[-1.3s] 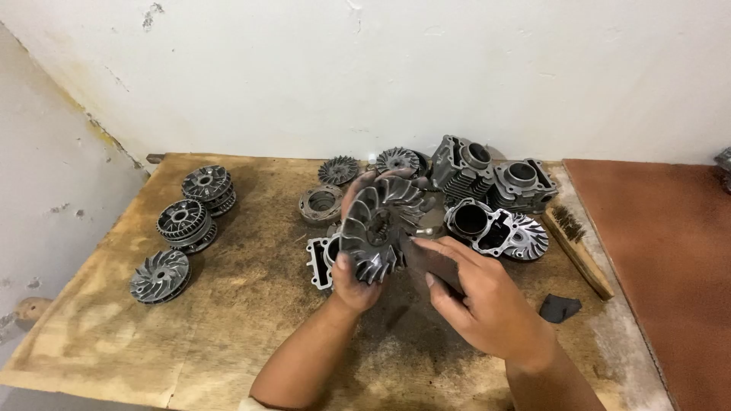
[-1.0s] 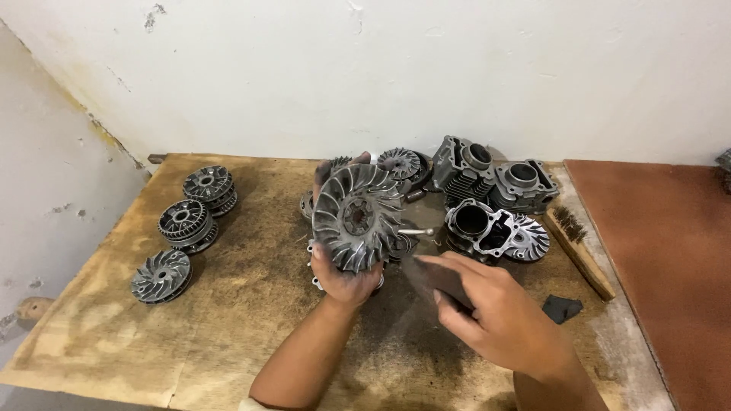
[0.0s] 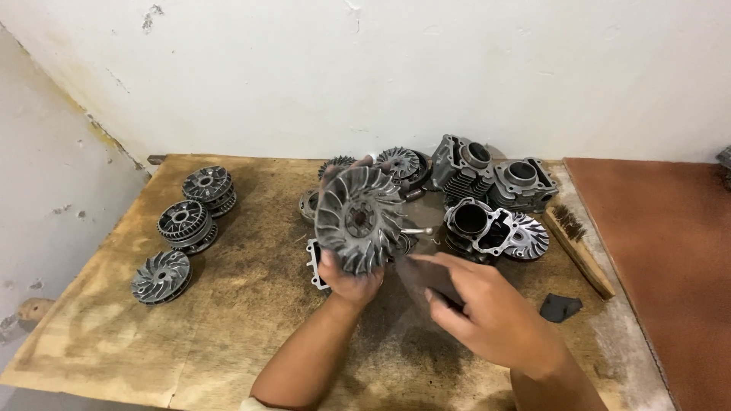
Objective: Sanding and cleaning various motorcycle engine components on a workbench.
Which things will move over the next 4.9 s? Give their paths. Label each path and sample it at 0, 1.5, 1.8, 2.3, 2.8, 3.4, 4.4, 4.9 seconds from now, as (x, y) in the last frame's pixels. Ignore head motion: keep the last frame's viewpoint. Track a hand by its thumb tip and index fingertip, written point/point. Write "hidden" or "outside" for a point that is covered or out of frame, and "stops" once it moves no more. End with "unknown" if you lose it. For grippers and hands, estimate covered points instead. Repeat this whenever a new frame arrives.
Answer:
dark finned pulley plate: (360, 219) (367, 224) (368, 229) (357, 222) (373, 230) (364, 208) (385, 220) (379, 214)
sandpaper roll: (431, 285) (425, 279) (423, 288) (426, 304) (424, 290) (441, 295) (446, 197) (436, 200)
left hand: (334, 249)/(334, 187) (346, 252)/(337, 186) (364, 265)/(351, 184) (379, 247)/(323, 224) (352, 262)/(337, 183) (317, 207)/(353, 160) (339, 202)/(395, 215) (328, 201)/(378, 184)
right hand: (431, 301)/(407, 276) (425, 286)/(410, 275) (421, 287)/(415, 284) (422, 300)/(409, 293) (422, 291)/(413, 288) (444, 301)/(421, 273) (405, 262)/(377, 258) (394, 262)/(373, 260)

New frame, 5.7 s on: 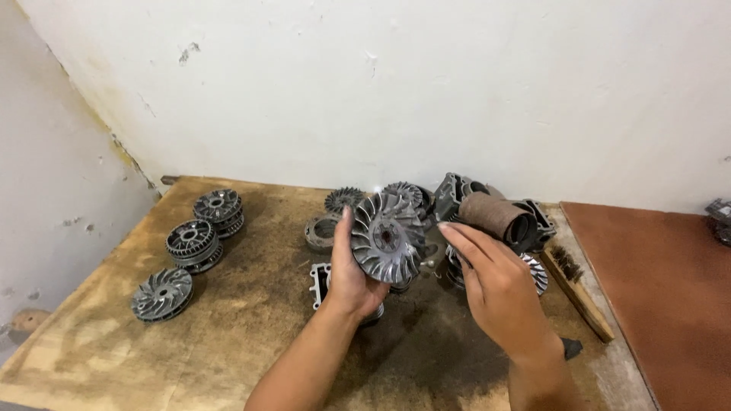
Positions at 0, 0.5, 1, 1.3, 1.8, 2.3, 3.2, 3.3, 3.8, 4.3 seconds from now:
dark finned pulley plate: (387, 237) (396, 245) (406, 254) (408, 265) (406, 266) (407, 277) (410, 268) (407, 259) (409, 257) (390, 227)
sandpaper roll: (496, 221) (503, 211) (513, 198) (486, 203) (482, 212) (501, 229) (501, 223) (486, 225) (489, 229) (467, 226)
left hand: (342, 211)/(392, 199) (359, 211)/(403, 204) (372, 212)/(419, 218) (383, 215)/(423, 247) (382, 217)/(427, 243) (391, 221)/(426, 258) (384, 219)/(425, 242) (378, 219)/(426, 236) (385, 219)/(435, 231) (355, 208)/(395, 211)
right hand: (462, 260)/(443, 224) (466, 259)/(441, 227) (453, 245)/(431, 238) (420, 264)/(408, 260) (420, 270)/(399, 268) (424, 264)/(406, 259) (423, 255)/(409, 247) (417, 275)/(392, 270) (418, 269)/(391, 271) (419, 259)/(383, 261)

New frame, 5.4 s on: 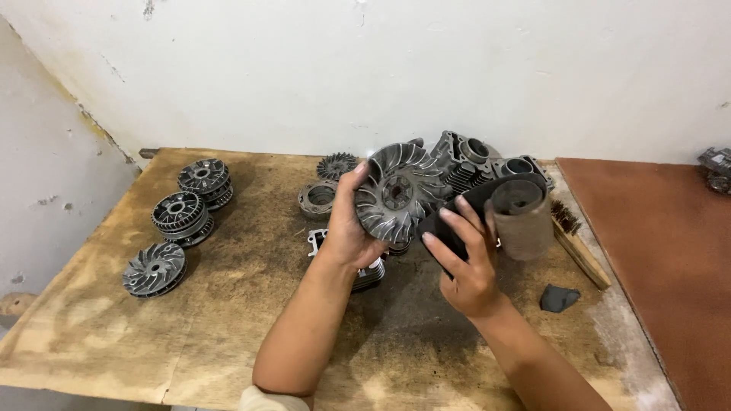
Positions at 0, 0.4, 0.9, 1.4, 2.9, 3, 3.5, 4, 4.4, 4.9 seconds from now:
dark finned pulley plate: (399, 192) (400, 195) (395, 201) (396, 207) (403, 246) (392, 254) (348, 278) (241, 255) (210, 227) (208, 227)
sandpaper roll: (514, 217) (504, 220) (496, 246) (509, 223) (422, 281) stops
left hand: (360, 159)/(404, 158) (362, 178)/(402, 167) (357, 178)/(402, 165) (363, 177)/(405, 168) (382, 218)/(400, 220) (373, 229)/(388, 233) (296, 291)/(299, 256) (199, 285)/(167, 234) (165, 243)/(145, 214) (160, 237)/(145, 216)
right hand: (442, 245)/(420, 236) (434, 249)/(413, 244) (430, 275)/(405, 270) (440, 242)/(425, 237) (423, 293)/(456, 243) (409, 298)/(435, 244) (360, 315)/(366, 269) (229, 282)/(249, 238) (201, 244)/(214, 217) (193, 242)/(209, 215)

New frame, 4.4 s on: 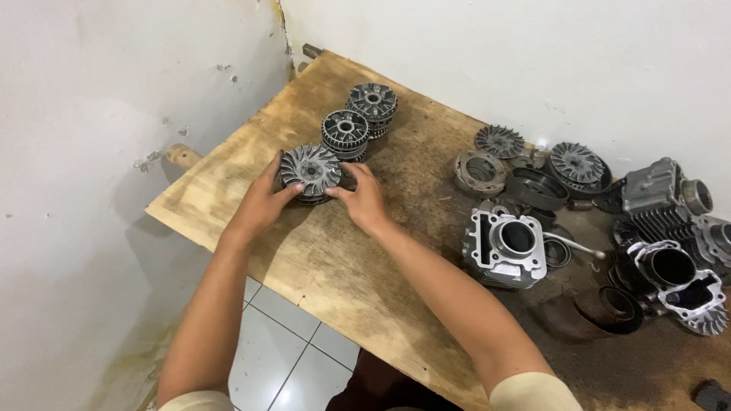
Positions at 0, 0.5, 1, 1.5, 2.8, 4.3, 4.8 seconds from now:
dark finned pulley plate: (311, 170) (308, 170) (250, 201) stops
sandpaper roll: (594, 314) (594, 314) (594, 314) (594, 314) (594, 314) (594, 314) (608, 273)
silver finned pulley plate: (705, 316) (705, 316) (705, 316) (705, 316) (729, 254) outside (610, 236)
left hand: (305, 190)/(283, 155) (299, 183)/(280, 156) (226, 204)/(197, 180) (341, 292)/(358, 267) (702, 286)/(693, 211) outside/(705, 207) (514, 204)/(544, 200)
right hand: (327, 194)/(339, 168) (319, 191)/(335, 166) (294, 243)/(294, 205) (471, 357)/(454, 335) (653, 280)/(668, 262) (697, 267)/(703, 252) (567, 289)/(575, 264)

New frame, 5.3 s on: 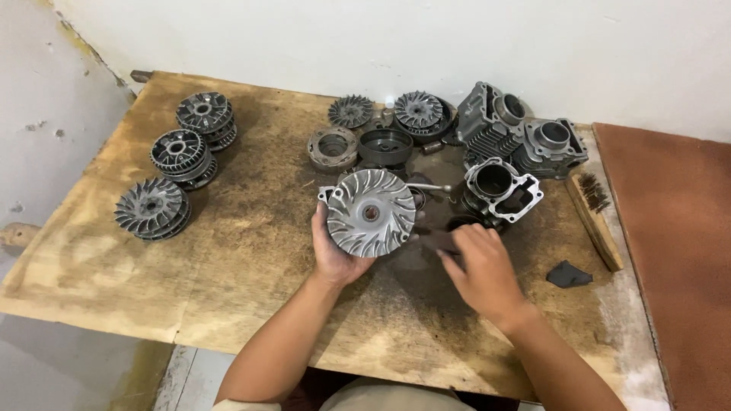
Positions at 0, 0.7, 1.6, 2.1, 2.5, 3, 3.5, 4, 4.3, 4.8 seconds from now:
sandpaper roll: (450, 240) (511, 221) (477, 226) (515, 222) (481, 224) (520, 222) (490, 228) (496, 226) (484, 228) (501, 224)
silver finned pulley plate: (370, 212) (412, 245) (414, 247) (409, 247) (407, 252) (403, 244) (410, 243) (405, 245) (401, 254) (409, 238)
left hand: (315, 196)/(366, 179) (375, 233)/(404, 240) (386, 242)/(407, 257) (367, 227)/(398, 242) (363, 241)/(386, 251) (359, 230)/(392, 239) (378, 235)/(403, 243) (367, 234)/(394, 239) (369, 254)/(388, 256) (369, 226)/(398, 227)
right hand: (439, 252)/(447, 248) (473, 261)/(442, 242) (446, 250)/(424, 246) (477, 243)/(451, 234) (457, 249)/(433, 242) (481, 242)/(452, 232) (452, 251)/(431, 242) (461, 245)/(440, 240) (456, 247)/(437, 240) (470, 244)/(445, 237)

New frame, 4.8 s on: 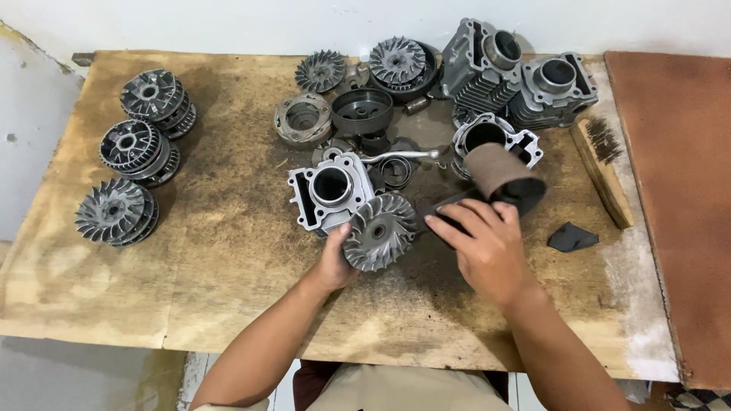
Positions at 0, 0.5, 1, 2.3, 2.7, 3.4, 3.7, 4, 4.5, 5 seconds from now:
sandpaper roll: (501, 180) (473, 186) (484, 189) (486, 185) (514, 178) (471, 188) (512, 180) (469, 191) (482, 183) (480, 184)
left hand: (344, 213)/(380, 207) (362, 231)/(389, 233) (351, 218)/(383, 218) (358, 225)/(385, 218) (348, 217)/(383, 210) (358, 232)/(382, 224) (339, 208)/(384, 204) (359, 210)/(393, 203) (351, 212)/(385, 209) (354, 212)/(386, 202)
right hand: (455, 226)/(427, 220) (428, 241)/(405, 238) (444, 231)/(421, 227) (439, 230)/(417, 223) (460, 221)/(437, 212) (432, 235)/(410, 229) (465, 223)/(439, 212) (431, 232)/(407, 226) (445, 225)/(420, 220) (437, 230)/(414, 223)

